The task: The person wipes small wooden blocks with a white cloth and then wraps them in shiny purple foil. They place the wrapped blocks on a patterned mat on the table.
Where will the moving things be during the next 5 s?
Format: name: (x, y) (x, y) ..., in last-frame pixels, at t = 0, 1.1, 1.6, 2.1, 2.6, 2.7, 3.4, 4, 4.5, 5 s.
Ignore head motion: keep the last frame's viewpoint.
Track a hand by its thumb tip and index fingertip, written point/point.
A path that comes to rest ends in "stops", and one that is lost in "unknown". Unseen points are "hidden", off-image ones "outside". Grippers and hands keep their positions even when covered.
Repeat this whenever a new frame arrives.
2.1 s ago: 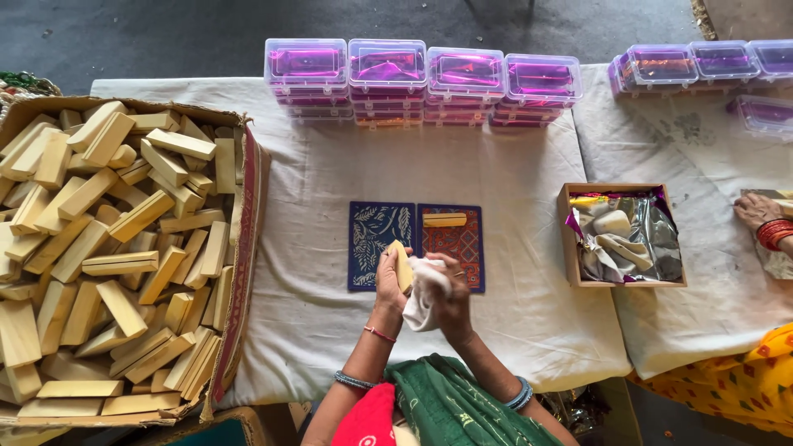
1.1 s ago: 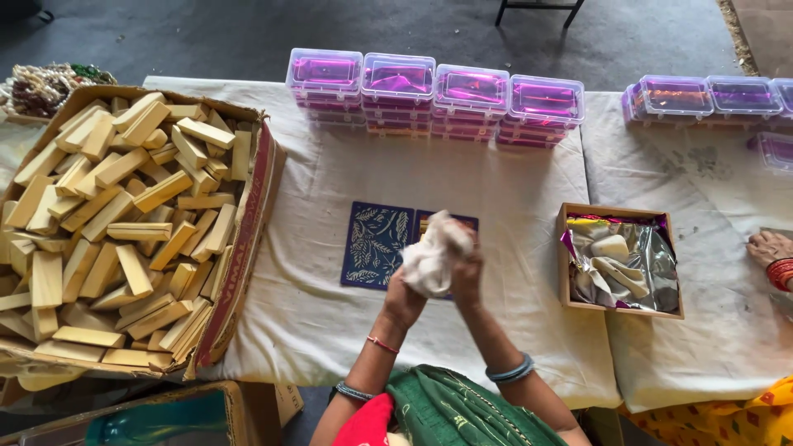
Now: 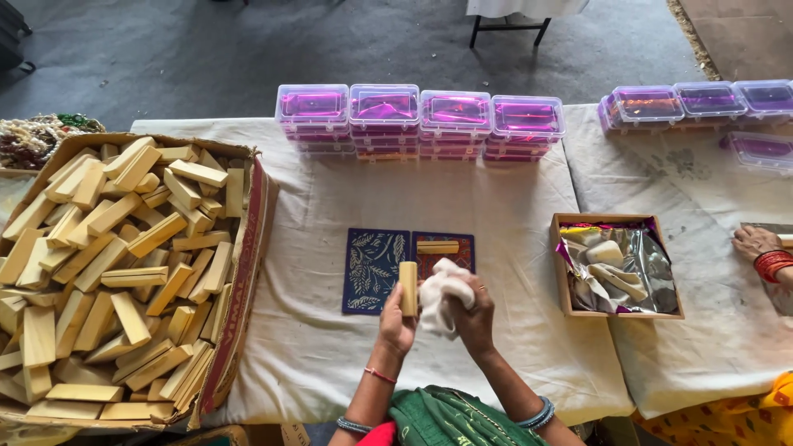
white wiping cloth: (442, 297) (442, 285) (408, 260) (409, 270) (430, 254) (431, 251) (514, 294) (521, 286) (527, 294) (527, 294)
small wooden block: (408, 289) (431, 316) (406, 248) (400, 253) (421, 288) (426, 295) (443, 265) (440, 258) stops
purple and silver foil sheet: (641, 265) (641, 265) (641, 265) (641, 265) (641, 265) (641, 265) (641, 265) (641, 265) (641, 265) (625, 254)
left hand: (396, 282)/(412, 274) (428, 295)/(439, 309) (400, 254)/(415, 246) (392, 246)/(408, 243) (416, 258)/(436, 268) (426, 268)/(438, 279) (436, 270)/(442, 255) (421, 312)/(413, 285) stops
right hand: (444, 295)/(448, 281) (443, 279)/(440, 273) (411, 269)/(420, 244) (409, 287)/(414, 262) (429, 255)/(430, 236) (428, 252)/(428, 241) (509, 299)/(516, 281) (513, 284)/(522, 265) (564, 262)/(580, 249) (601, 251)/(603, 252)

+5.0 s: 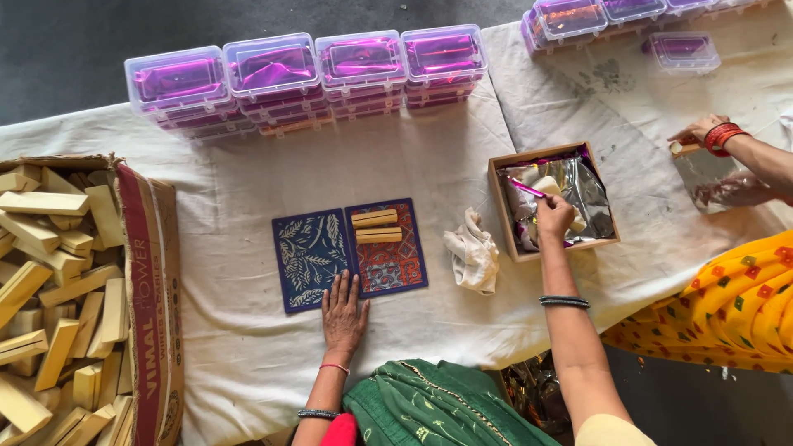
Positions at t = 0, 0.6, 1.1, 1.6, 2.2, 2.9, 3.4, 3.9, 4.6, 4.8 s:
purple and silver foil sheet: (560, 196) (568, 194) (565, 193) (563, 188) (559, 190) (561, 188) (561, 187) (563, 184) (545, 200) (537, 213)
rounded white lump: (545, 187) (545, 187) (541, 186) (538, 206) (538, 206) (538, 206) (538, 206) (538, 206) hidden hidden
left hand: (369, 300)/(356, 274) (369, 297)/(356, 271) (368, 297)/(356, 271) (368, 297)/(355, 272) (368, 298)/(356, 272) (370, 298)/(357, 273) (369, 299)/(357, 273) (370, 299)/(358, 272) (486, 254)/(483, 247) (530, 229)/(530, 233)
right hand: (537, 195)/(539, 194) (555, 192)/(560, 190) (524, 196)/(562, 170) (554, 200)/(571, 186) (593, 187)/(597, 183) (588, 182)/(589, 179) (592, 185)/(593, 183) (575, 198)/(576, 192) (543, 214)/(553, 193) (538, 226)/(550, 209)

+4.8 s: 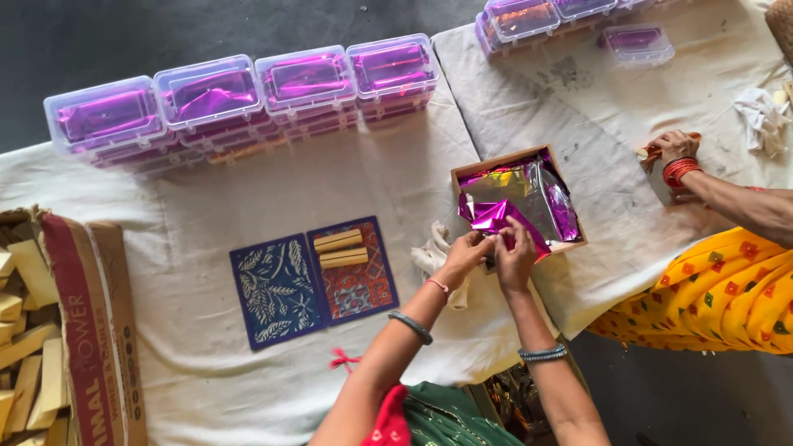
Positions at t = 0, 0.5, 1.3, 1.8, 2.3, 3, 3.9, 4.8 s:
purple and silver foil sheet: (498, 219) (494, 221) (515, 223) (529, 196) (521, 197) (332, 212) (256, 372) (299, 355)
left hand: (492, 236)/(493, 240) (485, 233)/(487, 239) (499, 207)/(497, 211) (485, 180)/(491, 184) (469, 178)/(473, 183) (362, 194)/(372, 189) (302, 322)/(305, 323) (310, 328)/(312, 314)
right hand: (499, 234)/(509, 217) (502, 231)/(507, 215) (535, 206)/(539, 202) (504, 252)/(506, 251) (478, 213)/(489, 199) (522, 197)/(526, 201) (315, 340)/(308, 316) (332, 324)/(331, 319)

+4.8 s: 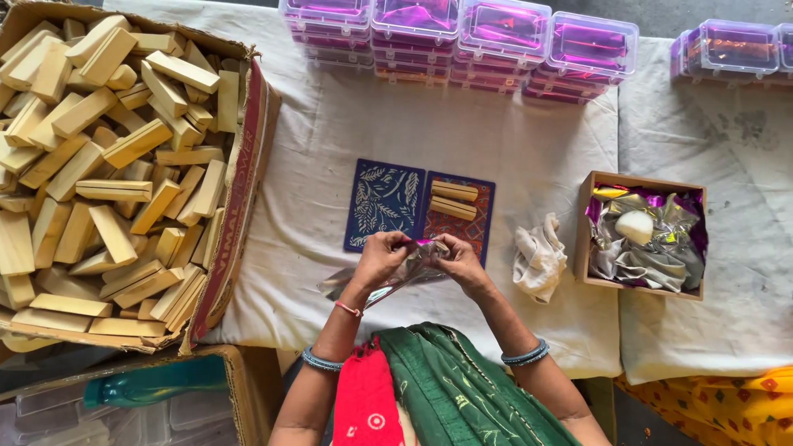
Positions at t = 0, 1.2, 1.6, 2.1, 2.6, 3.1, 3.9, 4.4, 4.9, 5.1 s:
purple and silver foil sheet: (390, 269) (400, 244) (391, 236) (390, 229) (386, 231) (388, 231) (397, 238) (394, 235) (386, 233) (385, 232)
left hand: (408, 250)/(414, 240) (376, 215)/(381, 218) (354, 198)/(347, 194) (392, 249)/(384, 220) (386, 241)/(378, 217) (385, 241)/(378, 216) (399, 235)/(393, 210) (425, 245)/(411, 212) stops
right hand: (430, 256)/(430, 252) (438, 234)/(433, 229) (429, 214)/(430, 214) (424, 208)/(429, 208) (416, 233)/(428, 217) (414, 233)/(414, 232) (435, 243)/(439, 247) (454, 232)/(457, 230) (460, 199)/(465, 185) (463, 196)/(467, 184)

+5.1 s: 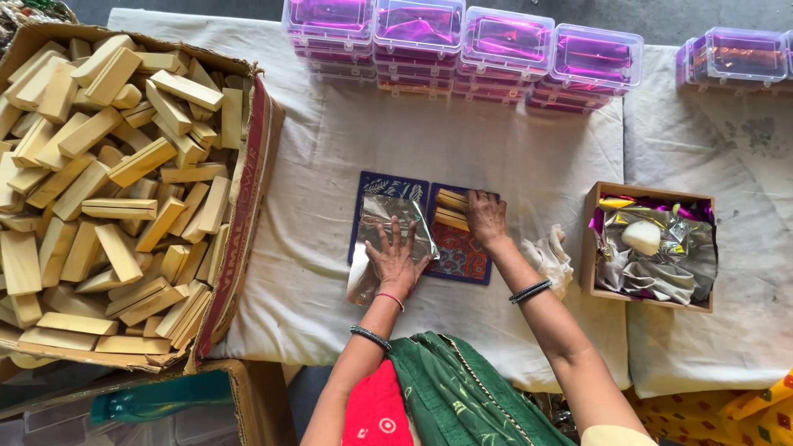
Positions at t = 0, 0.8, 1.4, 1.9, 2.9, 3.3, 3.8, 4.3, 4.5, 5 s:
small wooden block: (454, 219) (454, 219) (454, 219) (454, 219) (454, 219) (454, 219) (460, 214) (498, 212) (510, 216) (510, 216)
small wooden block: (456, 201) (439, 206) (365, 243) (394, 230) (402, 224) stops
left hand: (431, 259)/(414, 221) (430, 258)/(412, 222) (388, 259)/(389, 230) (417, 256)/(405, 229) (422, 259)/(412, 227) (423, 272)/(407, 240) (415, 282)/(401, 248) (423, 289)/(415, 256) (421, 291)/(415, 257) (404, 254)/(401, 238)
right hand: (466, 207)/(469, 196) (443, 221)/(444, 208) (376, 254)/(377, 240) (401, 239)/(403, 225) (411, 229)/(414, 215) (409, 228)/(409, 214) (443, 222)/(446, 203) (484, 220)/(492, 205) (425, 215)/(431, 202) (431, 228)/(429, 209)

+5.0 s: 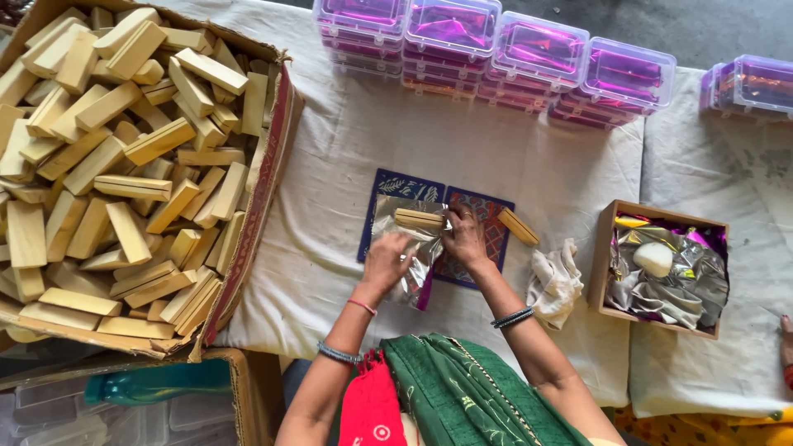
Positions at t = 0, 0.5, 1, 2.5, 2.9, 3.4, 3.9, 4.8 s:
small wooden block: (419, 221) (419, 217) (420, 215) (455, 212) (453, 209) (459, 213) (453, 214) (452, 214)
purple and silver foil sheet: (406, 248) (407, 247) (413, 234) (434, 240) stops
left hand: (414, 256)/(413, 239) (389, 211)/(381, 186) (391, 201)/(390, 198) (451, 288)/(457, 275) (453, 288)/(455, 275) (450, 224)/(456, 210) (447, 245)/(452, 216) (442, 246)/(451, 216)
right hand: (443, 232)/(443, 213) (445, 218)/(454, 217) (455, 221)/(459, 211) (463, 210)/(469, 191) (462, 219)/(468, 202) (463, 223)/(469, 211) (460, 228)/(466, 214) (473, 223)/(469, 212)

